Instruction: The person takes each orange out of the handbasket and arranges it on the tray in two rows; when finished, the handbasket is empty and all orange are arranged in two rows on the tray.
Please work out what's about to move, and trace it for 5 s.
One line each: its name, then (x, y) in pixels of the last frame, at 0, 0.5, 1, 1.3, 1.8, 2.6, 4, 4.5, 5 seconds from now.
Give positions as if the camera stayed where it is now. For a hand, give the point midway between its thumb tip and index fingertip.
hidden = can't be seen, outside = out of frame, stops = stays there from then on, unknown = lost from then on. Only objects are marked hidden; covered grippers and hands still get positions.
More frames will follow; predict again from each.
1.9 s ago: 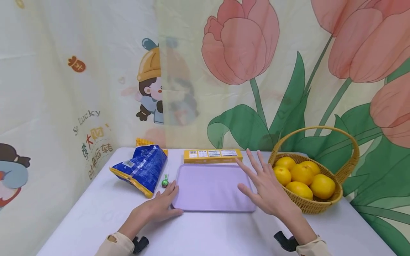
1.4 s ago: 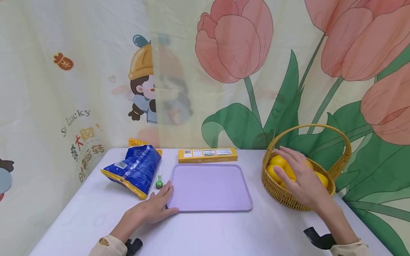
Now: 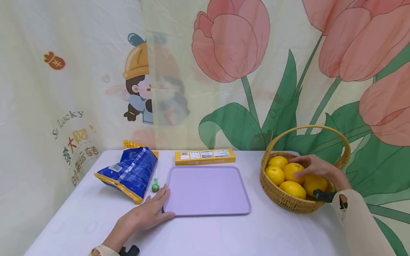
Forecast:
orange: (294, 173) (294, 172) (296, 165) (276, 169) (201, 170) (182, 167) stops
right hand: (291, 169) (292, 168) (296, 158) (276, 162) (200, 164) (179, 163) (194, 152) (250, 158) (288, 151)

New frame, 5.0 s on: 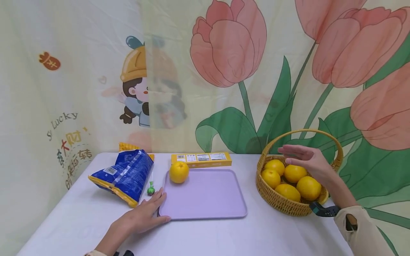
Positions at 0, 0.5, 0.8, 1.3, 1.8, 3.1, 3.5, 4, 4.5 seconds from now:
orange: (274, 168) (274, 168) (274, 168) (273, 167) (272, 167) (280, 159) (265, 160) (220, 165) (205, 169)
right hand: (284, 154) (279, 156) (278, 159) (274, 160) (271, 161) (279, 152) (264, 154) (219, 160) (204, 164)

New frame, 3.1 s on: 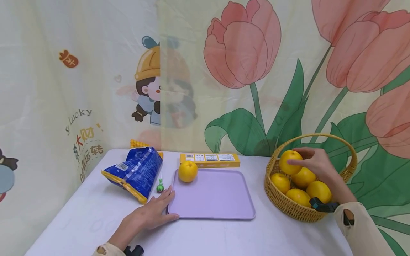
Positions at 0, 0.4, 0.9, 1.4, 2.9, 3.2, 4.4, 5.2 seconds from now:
orange: (291, 162) (276, 163) (229, 166) (214, 170) (210, 172) stops
right hand: (290, 155) (275, 156) (229, 161) (212, 164) (208, 167) (211, 166) (293, 156) (306, 166)

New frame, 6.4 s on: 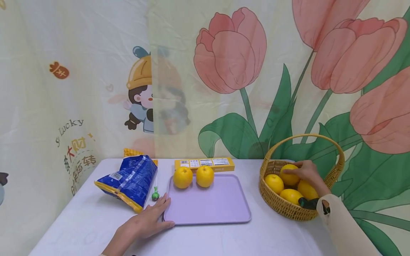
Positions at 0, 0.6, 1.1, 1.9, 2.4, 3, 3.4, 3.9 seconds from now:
orange: (290, 174) (300, 168) (294, 173) (242, 176) (231, 177) (228, 175) stops
right hand: (289, 167) (300, 162) (294, 163) (240, 168) (229, 170) (225, 169) (225, 169) (230, 167)

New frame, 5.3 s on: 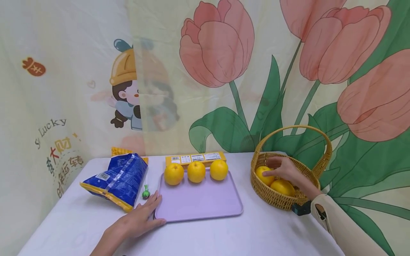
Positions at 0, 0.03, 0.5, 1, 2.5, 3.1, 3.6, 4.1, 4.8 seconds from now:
orange: (264, 175) (264, 174) (264, 169) (265, 170) (264, 169) (213, 189) (190, 194) (183, 195) (179, 197)
right hand: (264, 167) (264, 166) (268, 155) (265, 166) (263, 165) (210, 185) (187, 191) (179, 193) (175, 194)

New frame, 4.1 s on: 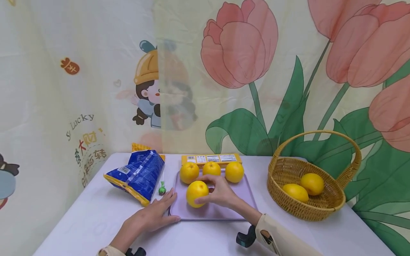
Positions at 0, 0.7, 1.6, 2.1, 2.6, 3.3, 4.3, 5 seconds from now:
right hand: (194, 191) (190, 193) (189, 194) (189, 195) (193, 194) (269, 189) (283, 189) (285, 185)

